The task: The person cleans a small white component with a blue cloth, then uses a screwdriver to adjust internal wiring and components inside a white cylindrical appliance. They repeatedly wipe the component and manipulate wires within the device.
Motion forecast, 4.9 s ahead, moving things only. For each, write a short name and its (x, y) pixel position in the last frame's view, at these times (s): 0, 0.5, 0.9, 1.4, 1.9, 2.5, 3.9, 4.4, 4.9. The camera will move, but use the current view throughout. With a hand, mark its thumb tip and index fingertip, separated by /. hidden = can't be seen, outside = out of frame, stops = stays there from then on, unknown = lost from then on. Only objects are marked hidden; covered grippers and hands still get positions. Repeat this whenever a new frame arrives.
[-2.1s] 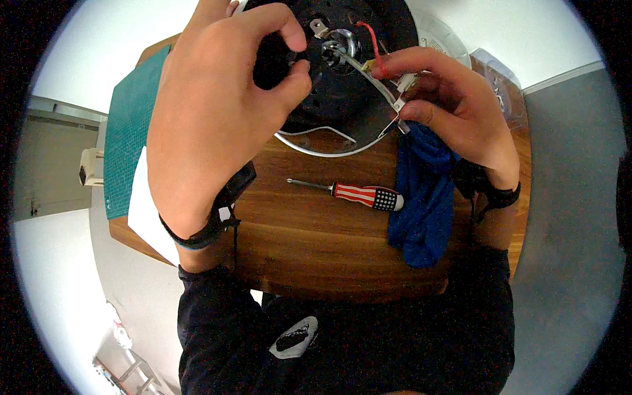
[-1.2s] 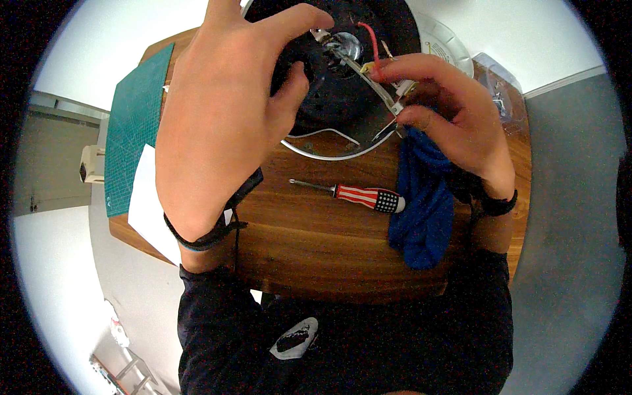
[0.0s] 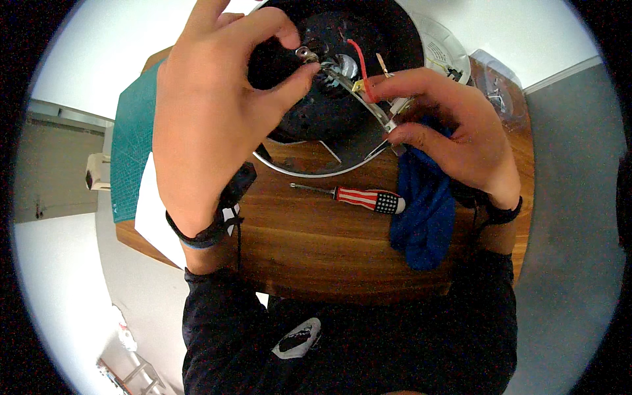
white floral rice cooker: (328, 81) (328, 82) (340, 87) (338, 83) (333, 83) (332, 84) (340, 85) (334, 84) (342, 85)
metal switch lever assembly with red wire: (375, 107) (370, 106) (364, 115) (360, 104) (355, 110) (357, 104) (359, 94) (363, 94) (364, 89)
left hand: (305, 70)/(289, 38) (304, 68)/(272, 47) (316, 59)/(304, 40) (324, 57)/(319, 30) (308, 54)/(311, 27) (309, 52)/(310, 25) (322, 70)/(316, 34) (337, 59)/(328, 19) (327, 74)/(327, 39)
right hand: (395, 134)/(369, 94) (384, 127)/(357, 92) (373, 124)/(348, 89) (366, 120)/(360, 69) (361, 122)/(358, 84) (365, 117)/(353, 69) (365, 97)/(373, 72) (368, 124)/(356, 73) (366, 106)/(366, 64)

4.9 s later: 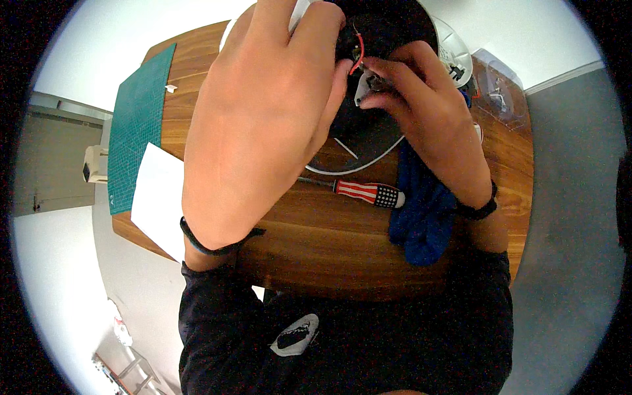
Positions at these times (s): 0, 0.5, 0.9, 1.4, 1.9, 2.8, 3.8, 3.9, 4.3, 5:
white floral rice cooker: (348, 77) (351, 78) (356, 78) (359, 72) (363, 75) (358, 69) (317, 58) (321, 60) (330, 65) (339, 66)
metal switch lever assembly with red wire: (367, 84) (366, 78) (371, 76) (380, 77) (378, 74) (376, 88) hidden hidden hidden hidden
left hand: (333, 66)/(335, 32) (341, 67)/(344, 34) (343, 67)/(348, 36) (348, 69)/(356, 38) (352, 67)/(360, 39) (355, 66)/(369, 40) outside outside (253, 12)/(279, 17) (258, 21)/(284, 28)
right hand: (369, 101)/(371, 59) (365, 94)/(381, 68) (367, 93)/(386, 62) (376, 87)/(397, 59) (371, 84)/(393, 58) (384, 96)/(379, 78) (394, 80)/(399, 69) (393, 82)/(397, 69) (400, 99)/(399, 73) (397, 110)/(395, 74)

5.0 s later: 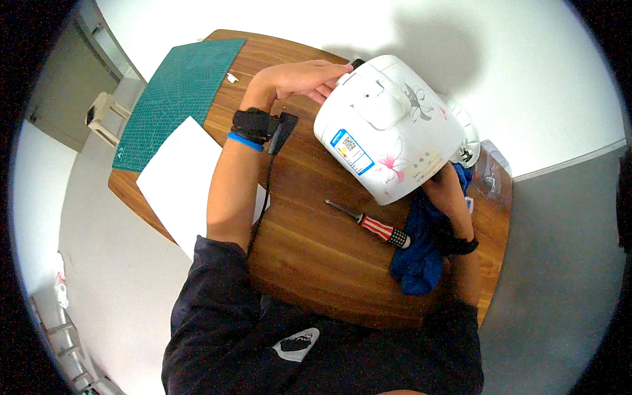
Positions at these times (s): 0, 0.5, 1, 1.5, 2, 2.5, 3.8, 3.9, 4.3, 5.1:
white floral rice cooker: (387, 128) (389, 138) (391, 142) (390, 139) (384, 145) (385, 149) (357, 138) (350, 134) (341, 129) (337, 124)
metal switch lever assembly with red wire: hidden hidden hidden hidden hidden hidden (401, 170) (396, 170) (387, 169) (397, 159)
left hand: (353, 70)/(360, 82) (344, 95)/(362, 92) (341, 111)/(369, 78) (343, 101)/(374, 71) (348, 90)/(370, 68) (342, 99)/(370, 73) (324, 93)/(339, 64) (314, 87)/(326, 59) (275, 82)/(281, 54) (225, 64)/(235, 50)
right hand: (415, 175)/(421, 147) (415, 179)/(429, 150) (418, 184)/(429, 157) (415, 187)/(425, 161) (410, 194)/(420, 161) (412, 190)/(427, 160) (392, 178)/(404, 166) (389, 176)/(398, 164) (383, 176)/(396, 167) (395, 166)/(412, 150)

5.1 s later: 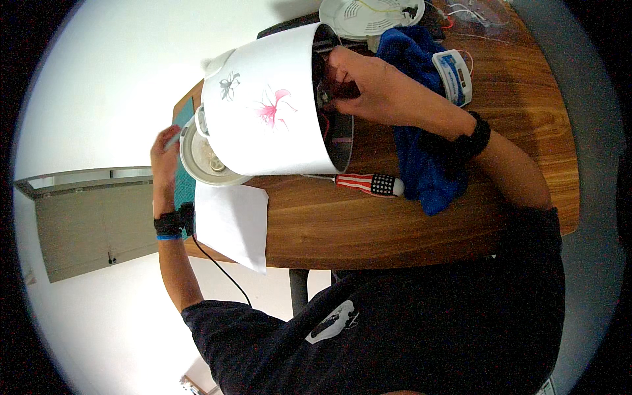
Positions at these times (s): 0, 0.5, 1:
white floral rice cooker: (272, 107) (270, 110) (256, 120)
metal switch lever assembly with red wire: (326, 96) (319, 102) (304, 117)
left hand: (179, 140)/(177, 125) (229, 153)/(223, 125) (213, 203)/(219, 170)
right hand: (334, 101)/(331, 75) (325, 105)/(320, 73) (316, 122)/(310, 91)

